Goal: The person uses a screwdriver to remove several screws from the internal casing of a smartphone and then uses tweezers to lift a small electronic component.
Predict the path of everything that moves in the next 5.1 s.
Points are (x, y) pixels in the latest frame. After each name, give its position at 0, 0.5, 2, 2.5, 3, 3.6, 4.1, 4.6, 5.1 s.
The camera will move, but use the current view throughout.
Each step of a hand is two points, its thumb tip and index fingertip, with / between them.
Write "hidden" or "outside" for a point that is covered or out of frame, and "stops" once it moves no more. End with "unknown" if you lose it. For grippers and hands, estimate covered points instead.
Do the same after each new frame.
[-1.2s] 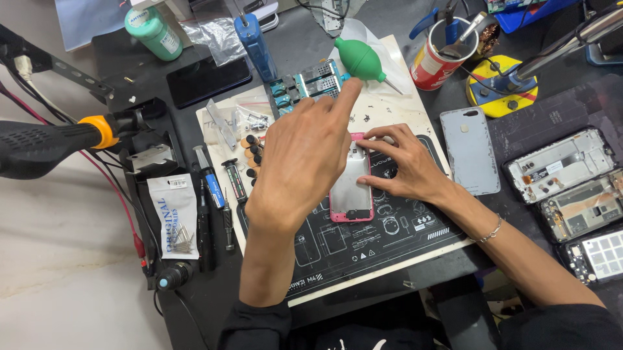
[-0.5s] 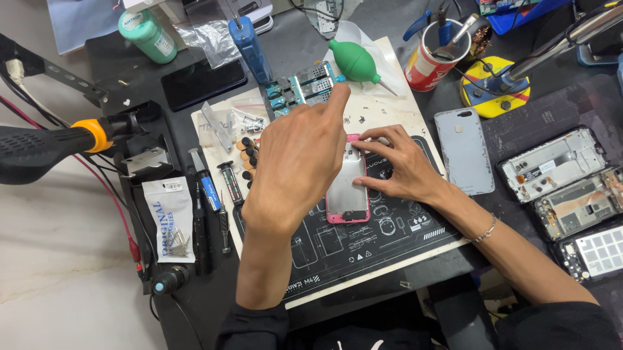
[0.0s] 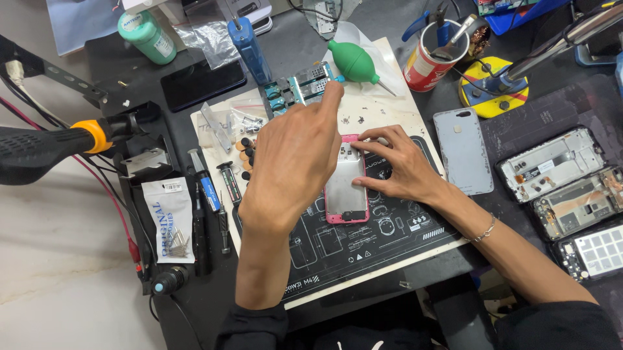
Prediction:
black precision screwdriver with blue band: hidden hidden (342, 112) (356, 112) (353, 112) (333, 121) (330, 123) (330, 124) (333, 128)
left hand: (332, 129)/(331, 99) (332, 126)/(330, 87) (332, 99)/(319, 104) (346, 97)/(335, 99) (339, 97)/(330, 100) (314, 103)/(307, 105) (311, 105)/(304, 107) (310, 107)/(304, 107) (324, 114)/(312, 114)
right hand: (356, 184)/(353, 145) (357, 184)/(354, 145) (408, 144)/(396, 116) (418, 142)/(403, 116) (415, 119)/(409, 107) (377, 151)/(375, 140) (376, 150)/(374, 143) stops

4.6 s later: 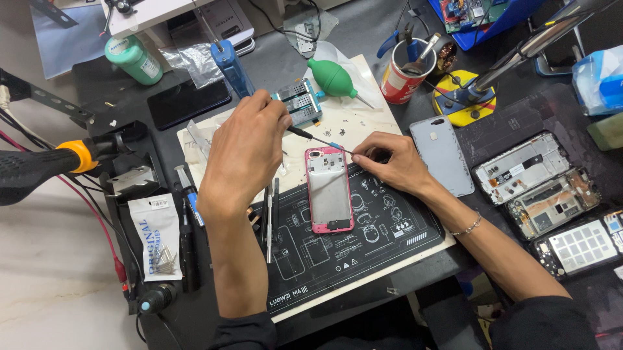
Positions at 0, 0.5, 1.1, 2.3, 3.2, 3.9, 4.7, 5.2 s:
black precision screwdriver with blue band: (308, 135) (311, 138) (311, 135) (289, 120) (305, 118) (310, 120) (304, 126) (309, 125)
left hand: (287, 120)/(282, 120) (301, 126)/(289, 126) (327, 132)/(308, 127) (310, 113)/(287, 118) (327, 114)/(306, 118) (330, 114)/(311, 119) (301, 111)/(294, 111) (300, 111)/(293, 113)
right hand: (355, 159)/(355, 154) (355, 161)/(354, 155) (350, 164)/(349, 155) (331, 182)/(326, 157) (333, 178)/(328, 154) (336, 168)/(334, 160) (357, 152)/(355, 146) (361, 147)/(358, 142)

